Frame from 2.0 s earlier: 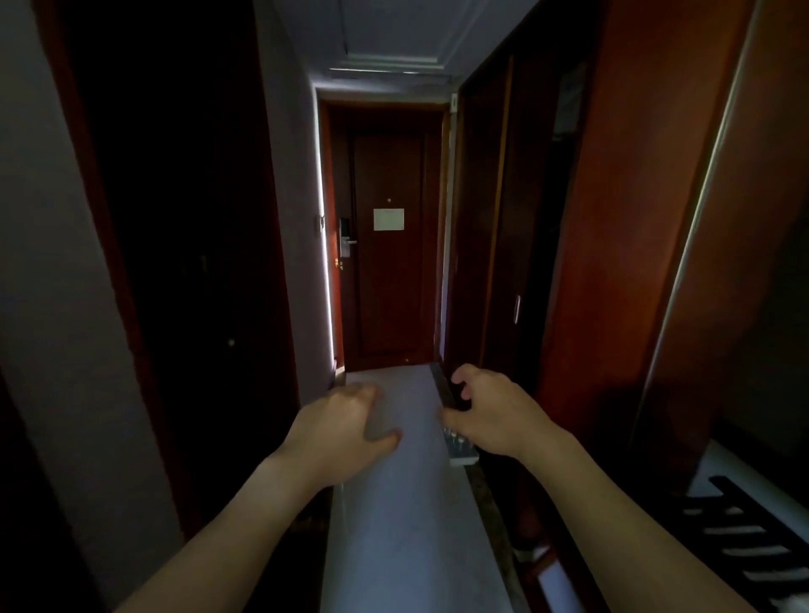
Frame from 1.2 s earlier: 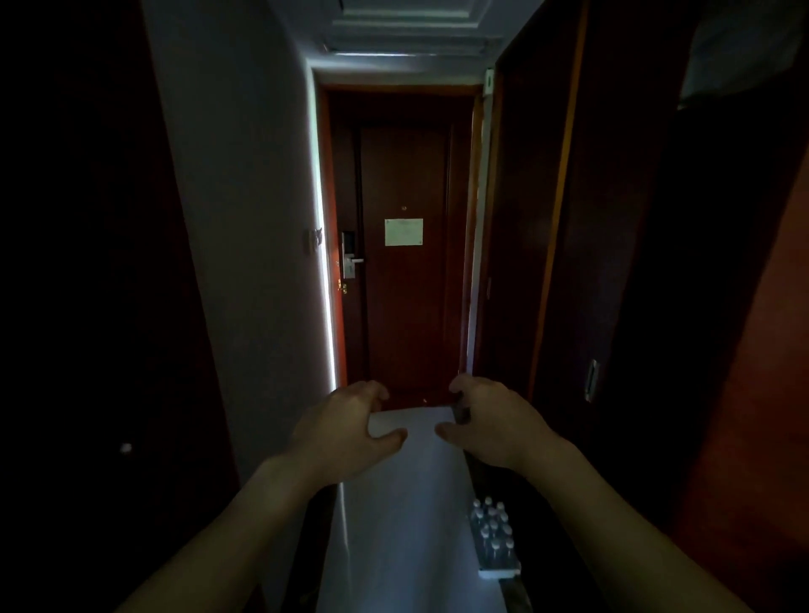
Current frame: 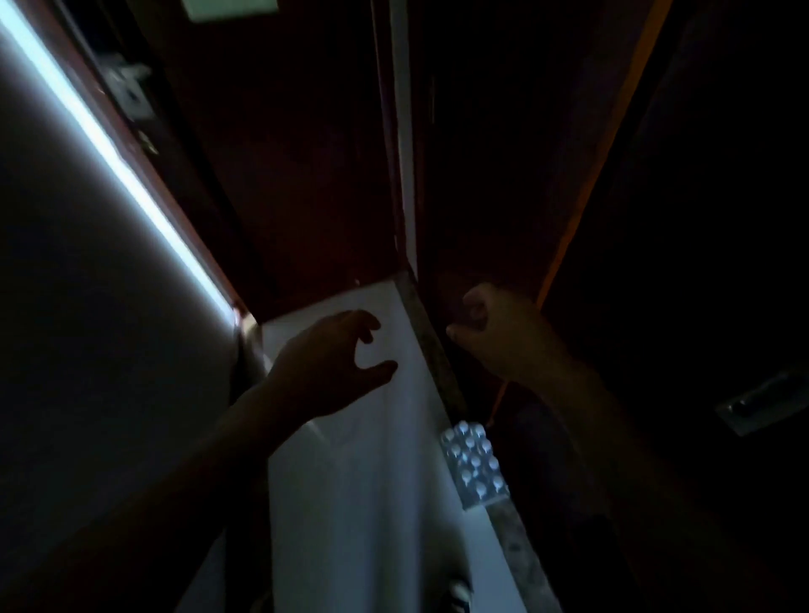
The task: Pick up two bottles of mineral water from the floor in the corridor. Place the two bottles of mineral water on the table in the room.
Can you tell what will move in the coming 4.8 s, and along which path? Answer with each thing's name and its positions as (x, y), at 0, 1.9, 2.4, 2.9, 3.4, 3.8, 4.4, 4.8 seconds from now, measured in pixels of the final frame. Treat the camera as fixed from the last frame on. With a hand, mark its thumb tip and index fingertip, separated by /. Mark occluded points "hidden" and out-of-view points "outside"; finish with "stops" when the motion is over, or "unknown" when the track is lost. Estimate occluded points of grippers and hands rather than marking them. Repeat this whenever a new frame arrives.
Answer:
clear water bottle with white cap: hidden hidden hidden (431, 332) (461, 206) (554, 54) hidden hidden
clear water bottle with white cap: hidden (490, 441) (476, 401) (458, 344) (504, 222) (638, 87) hidden hidden
right hand: (447, 327)/(462, 303) (477, 445)/(498, 432) unknown

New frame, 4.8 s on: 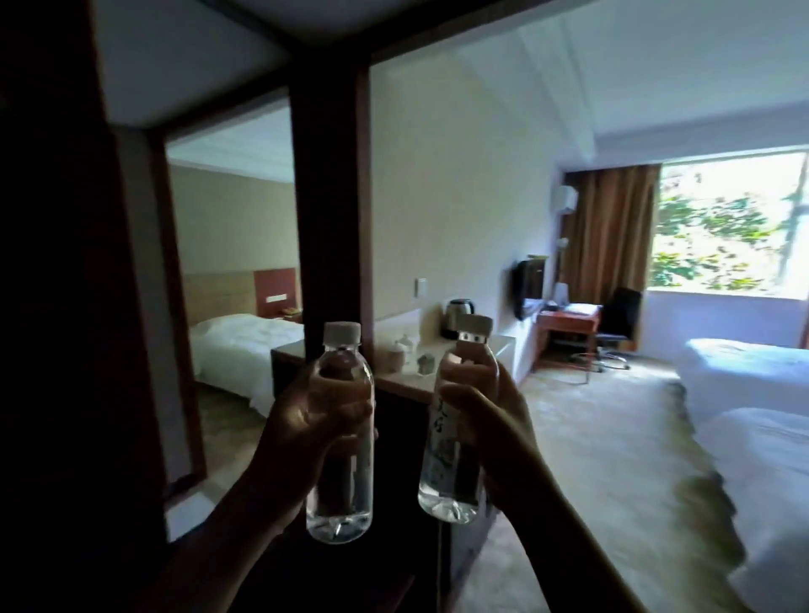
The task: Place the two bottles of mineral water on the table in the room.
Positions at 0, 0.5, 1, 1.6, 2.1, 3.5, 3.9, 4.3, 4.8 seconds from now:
clear water bottle with white cap: (340, 436) (592, 395) (562, 338) (576, 317) (550, 301) (465, 325) (460, 331) (444, 328) (429, 326)
clear water bottle with white cap: (459, 423) (707, 416) (627, 355) (626, 327) (587, 305) (472, 319) (469, 324) (453, 325) (435, 323)
left hand: (371, 413)/(363, 375) (646, 374)/(614, 351) (584, 317)/(576, 307) (594, 302)/(586, 298) (563, 289)/(555, 290) (462, 332)/(456, 327) (464, 343)/(453, 340) (447, 341)/(437, 339) (429, 340)/(420, 338)
right hand: (435, 394)/(442, 360) (705, 374)/(702, 351) (614, 323)/(625, 314) (619, 305)/(624, 298) (583, 292)/(583, 286) (466, 327)/(459, 322) (465, 340)/(462, 331) (452, 341)/(451, 336) (436, 337)/(432, 334)

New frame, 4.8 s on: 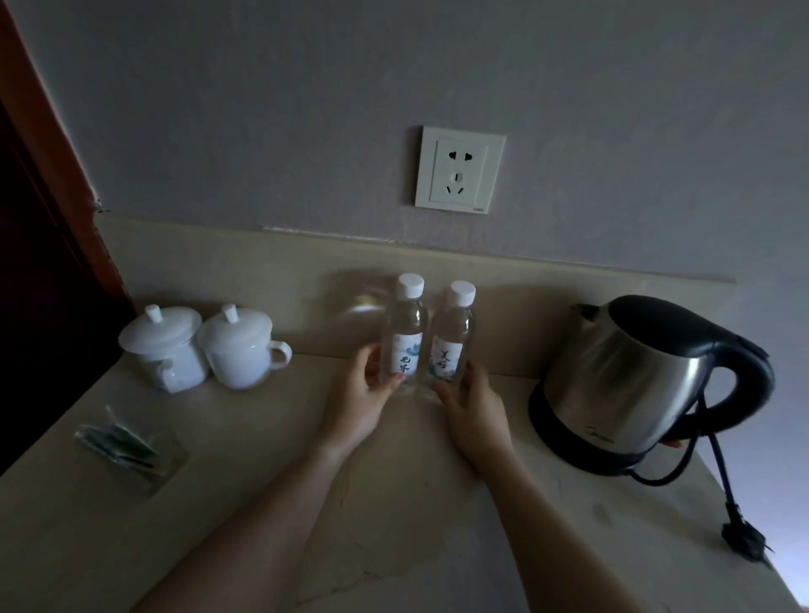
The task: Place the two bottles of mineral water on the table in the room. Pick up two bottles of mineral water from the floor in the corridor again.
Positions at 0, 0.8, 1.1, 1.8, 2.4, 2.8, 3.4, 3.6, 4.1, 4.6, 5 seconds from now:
left hand: (404, 375)/(388, 350) (38, 394)/(52, 389) unknown
right hand: (437, 382)/(451, 365) (89, 342)/(102, 325) unknown

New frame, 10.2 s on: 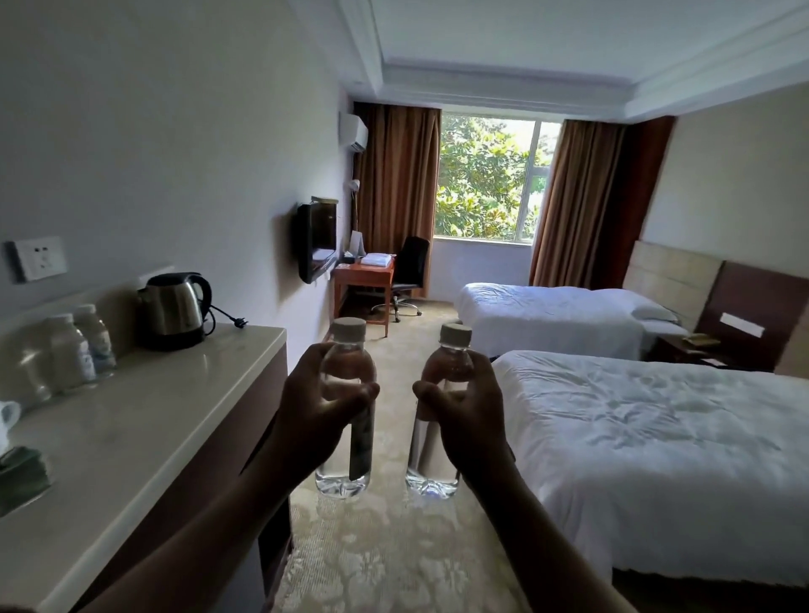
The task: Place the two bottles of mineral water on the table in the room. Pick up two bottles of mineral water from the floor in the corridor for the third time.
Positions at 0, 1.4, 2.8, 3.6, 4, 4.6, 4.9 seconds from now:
clear water bottle with white cap: (345, 409) (189, 299) (123, 363) (46, 363) (34, 369) (80, 329) hidden
clear water bottle with white cap: (441, 413) (227, 282) (167, 327) (126, 320) (119, 321) (136, 306) hidden
left hand: (374, 390)/(360, 357) (201, 299)/(188, 282) (151, 377)/(117, 375) (73, 388)/(52, 383) (65, 393)/(34, 394) (82, 337)/(81, 333) (97, 450)/(107, 425)
right hand: (415, 382)/(439, 365) (210, 289)/(213, 276) (169, 363)/(165, 351) (125, 352)/(127, 341) (118, 356)/(123, 347) (101, 339)/(96, 344) (76, 414)/(58, 423)

